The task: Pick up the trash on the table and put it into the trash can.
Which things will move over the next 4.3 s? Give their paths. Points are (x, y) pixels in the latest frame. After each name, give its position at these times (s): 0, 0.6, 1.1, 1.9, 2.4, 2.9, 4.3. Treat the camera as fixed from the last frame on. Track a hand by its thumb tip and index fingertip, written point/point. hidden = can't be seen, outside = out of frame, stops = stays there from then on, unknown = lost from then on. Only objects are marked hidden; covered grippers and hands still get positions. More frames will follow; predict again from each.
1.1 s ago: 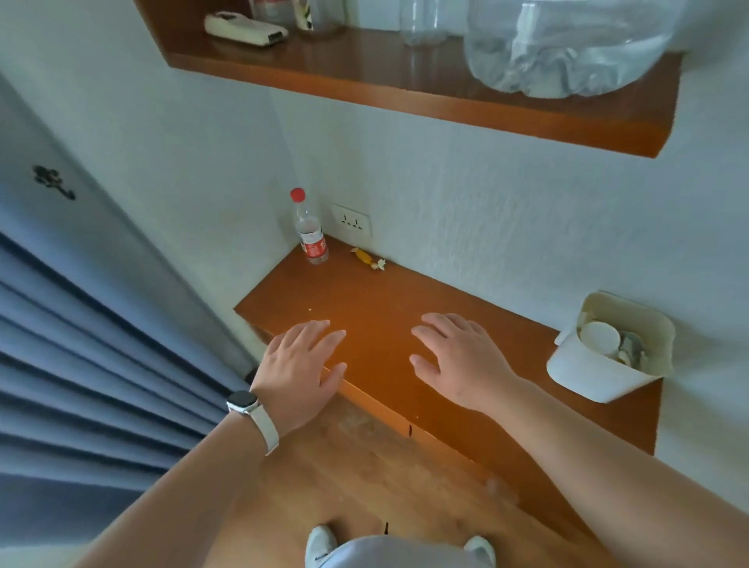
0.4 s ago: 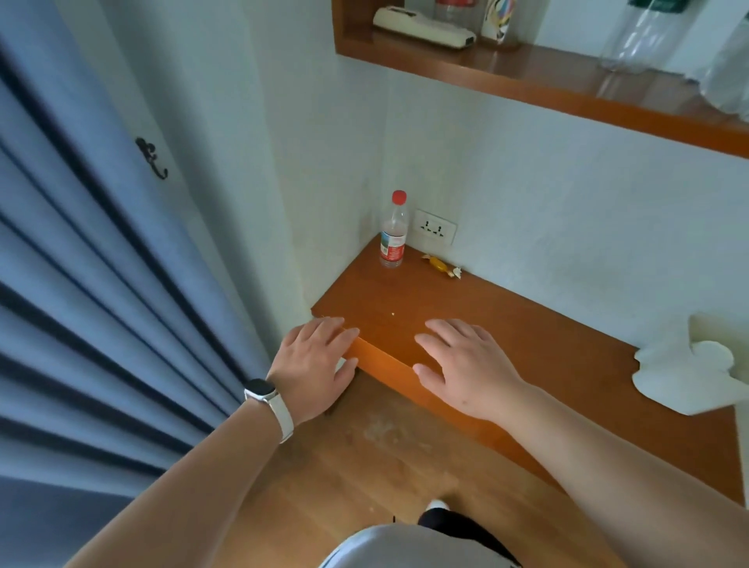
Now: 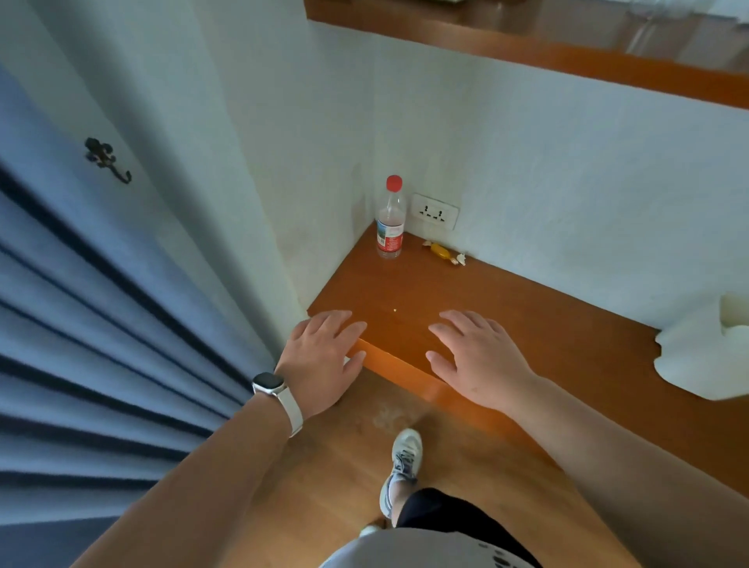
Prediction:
yellow snack wrapper: (440, 251) (440, 251) (440, 251) (445, 259) (453, 259) (529, 259) outside
small white paper scrap: (461, 259) (461, 259) (461, 259) (481, 274) (495, 284) (580, 312) hidden
left hand: (366, 350)/(360, 323) (419, 259)/(422, 240) (433, 259)/(440, 243) (437, 257)/(441, 250) (446, 261)/(448, 257) (526, 265)/(525, 263) outside
right hand: (428, 349)/(429, 323) (459, 268)/(464, 257) (463, 268)/(466, 253) (464, 265)/(460, 263) (497, 280)/(494, 280) (577, 302)/(578, 296) outside

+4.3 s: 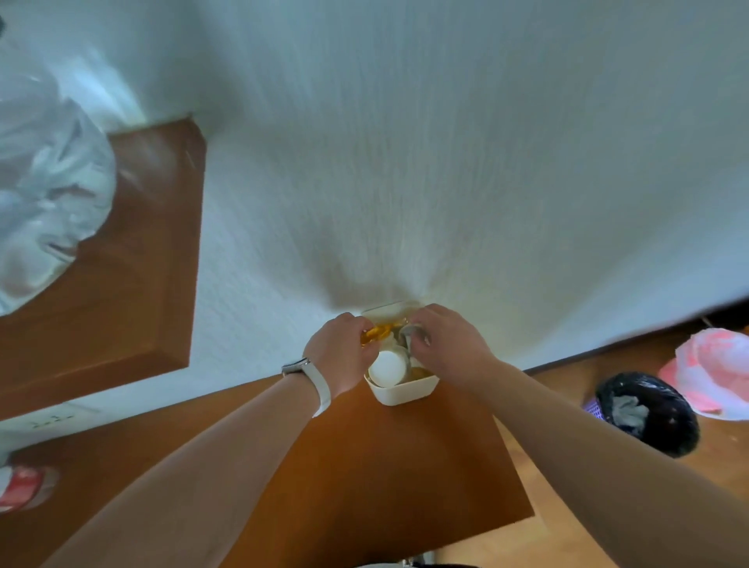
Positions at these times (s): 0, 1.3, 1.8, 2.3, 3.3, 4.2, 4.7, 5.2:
clear plastic bottle with red cap and label: (16, 487) (16, 487) (16, 487) (16, 487) outside (126, 406) (260, 343) (376, 308)
left hand: (376, 337)/(373, 331) (96, 525)/(79, 486) outside outside outside (54, 449)/(37, 395) (225, 369)/(197, 308) (385, 322)/(358, 282)
right hand: (412, 332)/(406, 321) (144, 478)/(145, 437) outside/(15, 488) outside/(22, 486) (23, 475)/(51, 475) (158, 422)/(153, 435) (299, 363)/(295, 366) (419, 336)/(413, 339)

